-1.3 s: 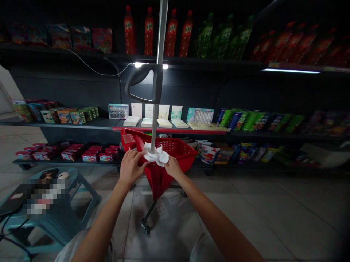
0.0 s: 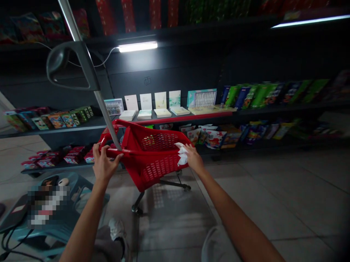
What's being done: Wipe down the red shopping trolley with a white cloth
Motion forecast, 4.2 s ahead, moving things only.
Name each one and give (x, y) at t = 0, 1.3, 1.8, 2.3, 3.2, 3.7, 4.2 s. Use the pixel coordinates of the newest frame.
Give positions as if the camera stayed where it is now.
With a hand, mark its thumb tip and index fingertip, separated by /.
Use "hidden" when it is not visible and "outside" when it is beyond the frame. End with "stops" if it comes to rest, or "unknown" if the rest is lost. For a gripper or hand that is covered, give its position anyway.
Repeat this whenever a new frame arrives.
white cloth: (182, 154) (143, 167) (193, 156) (172, 156) (166, 165) (163, 170) (180, 156)
left hand: (122, 154)/(111, 148) (124, 151)/(118, 146) (125, 152)/(118, 147) stops
right hand: (188, 155)/(181, 146) (151, 171)/(143, 167) (191, 158)/(193, 155) (167, 160)/(169, 154) unknown

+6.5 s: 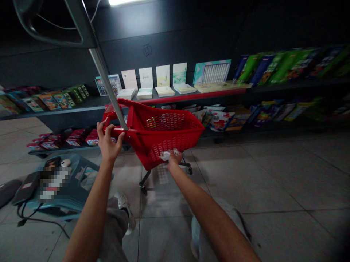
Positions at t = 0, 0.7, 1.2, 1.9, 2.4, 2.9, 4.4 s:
red shopping trolley: (157, 135) (155, 134) (149, 136) (139, 134) stops
white cloth: (168, 155) (175, 137) (179, 140) (169, 149) (180, 145) (184, 128) (180, 135)
left hand: (124, 134)/(116, 128) (117, 135)/(108, 127) (117, 137)/(92, 132) (148, 148)/(147, 142) (150, 148)/(146, 143) (151, 149)/(148, 145) (161, 148)/(151, 144)
right hand: (171, 149)/(174, 148) (175, 138)/(173, 132) (183, 140)/(180, 133) (174, 150)/(168, 143) (186, 145)/(180, 137) (187, 130)/(184, 122) (184, 137)/(182, 131)

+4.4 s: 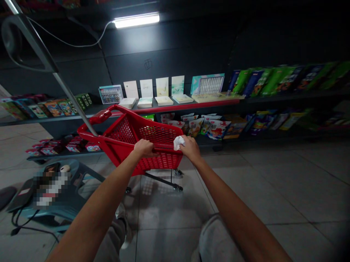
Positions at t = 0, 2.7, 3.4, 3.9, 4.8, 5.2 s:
white cloth: (178, 143) (183, 150) (169, 141) (178, 138) (176, 136) (179, 146)
left hand: (160, 155)/(151, 150) (166, 145)/(155, 144) (162, 141)/(151, 146) (160, 143)/(151, 147) (158, 149)/(147, 154) (147, 151)/(142, 154)
right hand: (182, 145)/(180, 139) (182, 146)/(183, 146) (170, 145)/(167, 141) (181, 139)/(177, 135) (176, 139)/(178, 131) (179, 147)/(182, 140)

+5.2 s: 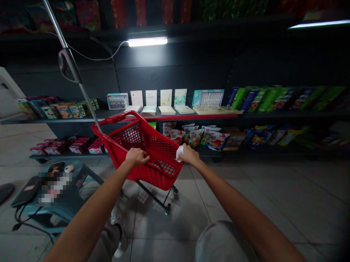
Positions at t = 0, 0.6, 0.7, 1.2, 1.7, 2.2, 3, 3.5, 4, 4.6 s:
red shopping trolley: (143, 151) (147, 155) (149, 156) (152, 156) (154, 157) (156, 155) (155, 158) (155, 166) (158, 166) (159, 163)
white cloth: (179, 154) (180, 163) (180, 166) (178, 175) (175, 182) (171, 146) (173, 169) (174, 136) (160, 124) (144, 125)
left hand: (150, 156)/(145, 158) (141, 158)/(144, 154) (140, 157)/(143, 152) (140, 151)/(138, 146) (137, 150)/(134, 140) (139, 149)/(133, 135) (138, 139)/(135, 132) stops
right hand: (180, 155)/(183, 148) (182, 164)/(185, 159) (182, 166)/(185, 161) (180, 173)/(181, 170) (179, 181)/(176, 177) (174, 148)/(171, 142) (174, 172)/(170, 166) (179, 138)/(174, 130) (161, 125)/(157, 122) (146, 131)/(141, 127)

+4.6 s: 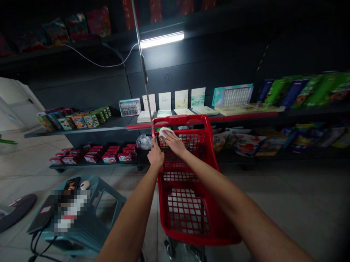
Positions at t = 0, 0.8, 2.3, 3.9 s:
red shopping trolley: (189, 180) (190, 182) (183, 174) (184, 174)
white cloth: (165, 133) (192, 140) (168, 141) (182, 168)
right hand: (167, 140)/(160, 136) (184, 146)/(187, 143) (171, 143)/(168, 140) (182, 161)/(184, 161)

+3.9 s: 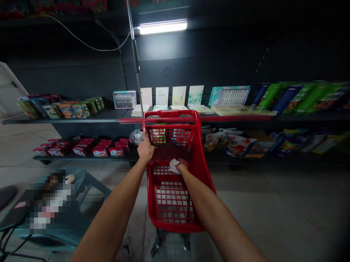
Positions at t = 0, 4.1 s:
red shopping trolley: (176, 172) (170, 164)
white cloth: (174, 166) (157, 192)
left hand: (150, 146)/(144, 133) (147, 139)/(142, 134)
right hand: (175, 159)/(177, 159) (152, 183)/(153, 180)

